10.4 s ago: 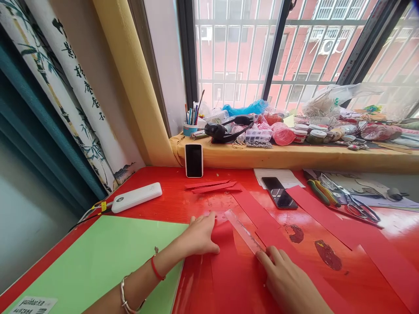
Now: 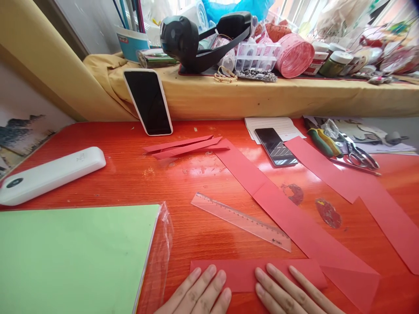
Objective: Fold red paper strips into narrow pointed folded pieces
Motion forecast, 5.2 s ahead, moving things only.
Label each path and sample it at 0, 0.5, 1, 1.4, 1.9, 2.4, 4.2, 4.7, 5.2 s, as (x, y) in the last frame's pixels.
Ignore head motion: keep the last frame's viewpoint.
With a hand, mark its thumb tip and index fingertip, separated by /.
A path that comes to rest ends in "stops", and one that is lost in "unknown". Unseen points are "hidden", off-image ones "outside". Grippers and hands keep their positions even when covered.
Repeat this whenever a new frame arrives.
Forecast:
clear plastic ruler: (240, 222) (240, 222) (240, 222) (240, 222) (238, 206) (240, 207) (289, 299) outside outside
red paper strip: hidden hidden (258, 284) (252, 290) (252, 296) (242, 305) (229, 309) outside (230, 311)

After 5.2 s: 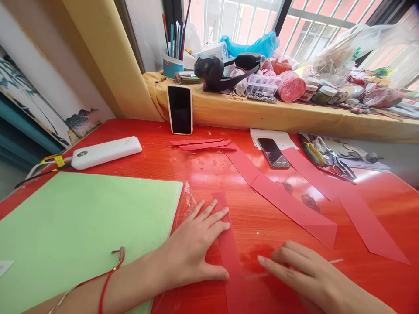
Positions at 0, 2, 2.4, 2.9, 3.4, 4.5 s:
clear plastic ruler: (291, 270) (264, 187) (265, 223) (278, 241) (295, 263) (281, 200)
red paper strip: (231, 262) (226, 246) (226, 249) (228, 255) (223, 257) (244, 245)
left hand: (224, 281)/(229, 227) (232, 279)/(238, 268) (218, 267)/(233, 237) (220, 275)/(228, 228) (228, 290)/(227, 236) (216, 249)/(233, 245)
right hand: (284, 279)/(253, 265) (255, 189)/(231, 180) (251, 226)/(234, 224) unknown

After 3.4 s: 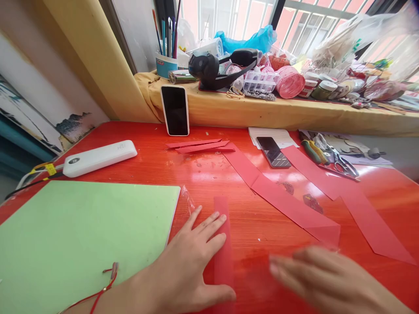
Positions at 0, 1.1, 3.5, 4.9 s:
clear plastic ruler: (298, 270) (282, 202) stops
red paper strip: (223, 263) (244, 252) (249, 252) (241, 258)
left hand: (229, 299)/(227, 241) (215, 258)/(232, 252) (210, 279)/(217, 271) (207, 256)/(215, 272)
right hand: (299, 266)/(265, 248) (274, 253)/(257, 247) (296, 268)/(275, 248) (256, 264)/(268, 271)

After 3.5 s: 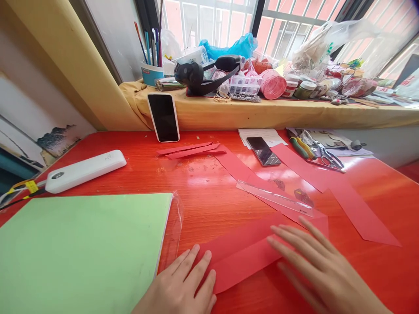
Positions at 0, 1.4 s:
red paper strip: (244, 253) (237, 260)
left hand: (205, 285)/(214, 276) (202, 262)/(212, 278)
right hand: (290, 263)/(269, 246) (254, 265)/(266, 270)

